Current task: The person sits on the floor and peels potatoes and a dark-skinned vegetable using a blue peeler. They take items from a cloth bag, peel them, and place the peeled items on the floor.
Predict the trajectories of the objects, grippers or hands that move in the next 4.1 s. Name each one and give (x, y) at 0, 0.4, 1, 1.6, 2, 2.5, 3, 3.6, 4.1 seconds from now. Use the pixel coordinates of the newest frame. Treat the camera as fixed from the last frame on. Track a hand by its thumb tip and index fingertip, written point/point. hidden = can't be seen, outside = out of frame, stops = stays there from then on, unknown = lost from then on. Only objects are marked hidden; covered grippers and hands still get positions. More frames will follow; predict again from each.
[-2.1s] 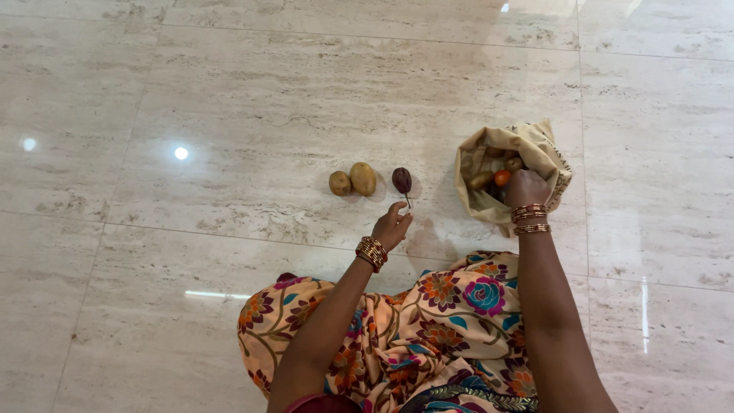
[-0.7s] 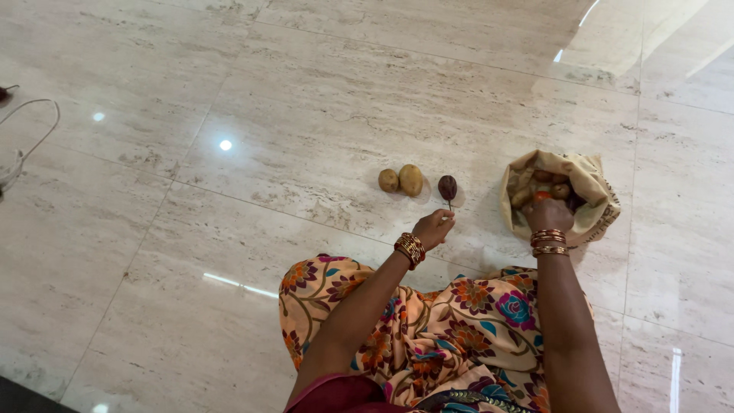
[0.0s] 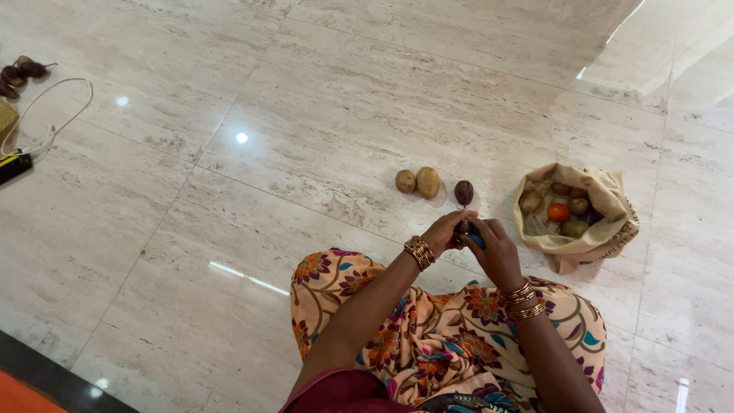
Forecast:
small dark purple eggplant: (462, 228) (456, 212) (451, 220) (462, 212) (456, 199) (457, 213) (459, 213) (462, 202) (466, 203)
blue peeler: (476, 239) (485, 229) (459, 217) (479, 207) (456, 216) (463, 202) (469, 202) (458, 212) (482, 204)
left hand: (465, 209)/(477, 219) (456, 197)/(453, 206) (453, 198)/(459, 199) (456, 200)/(467, 209) (445, 188)/(463, 192) (452, 192)/(458, 208) (455, 190)/(464, 205) (452, 191)/(470, 196) (465, 193)/(469, 208)
right hand: (463, 239)/(471, 217) (475, 227)/(480, 212) (466, 231)/(464, 214) (475, 212)/(482, 193) (456, 224)/(454, 209) (466, 209)/(465, 194) (474, 211)/(471, 196) (463, 222)/(463, 203) (480, 205)/(482, 192)

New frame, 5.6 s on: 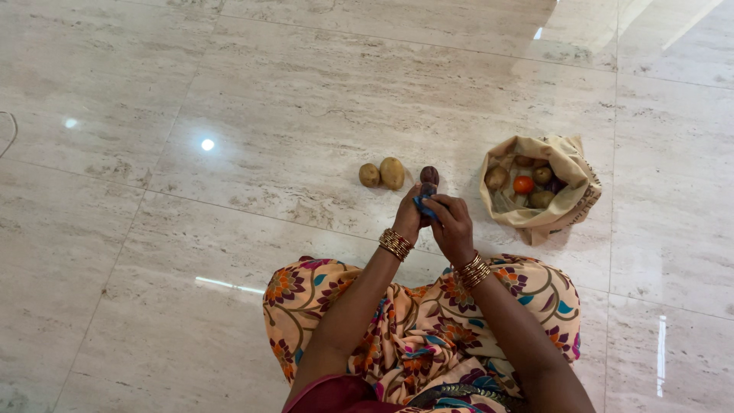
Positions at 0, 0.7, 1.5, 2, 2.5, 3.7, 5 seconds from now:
blue peeler: (423, 205) (430, 202) (435, 194) (434, 204) (442, 193) (435, 194) (424, 197)
right hand: (430, 213)/(427, 199) (432, 210)/(431, 196) (441, 201)/(439, 190) (438, 210)/(434, 198) (444, 202)/(441, 191) (436, 203)/(437, 192) (430, 207)/(429, 197)

